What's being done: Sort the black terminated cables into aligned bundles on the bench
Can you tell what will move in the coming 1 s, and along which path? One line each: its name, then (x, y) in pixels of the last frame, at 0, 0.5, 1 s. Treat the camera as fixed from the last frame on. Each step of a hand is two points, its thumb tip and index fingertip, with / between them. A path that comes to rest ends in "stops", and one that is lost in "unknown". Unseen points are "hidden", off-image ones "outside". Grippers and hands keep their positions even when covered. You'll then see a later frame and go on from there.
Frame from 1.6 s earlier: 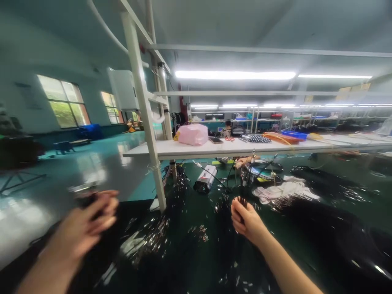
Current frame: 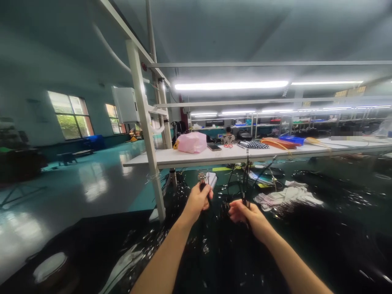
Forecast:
bundle of black terminated cables: (203, 187) (219, 197) (213, 189)
small bunch of black cables: (246, 197) (232, 202) (239, 209)
left hand: (214, 184)/(213, 189) (232, 196)/(230, 199) (225, 185)/(226, 190)
right hand: (237, 202)/(230, 207) (229, 208)/(226, 205) (238, 220)/(232, 218)

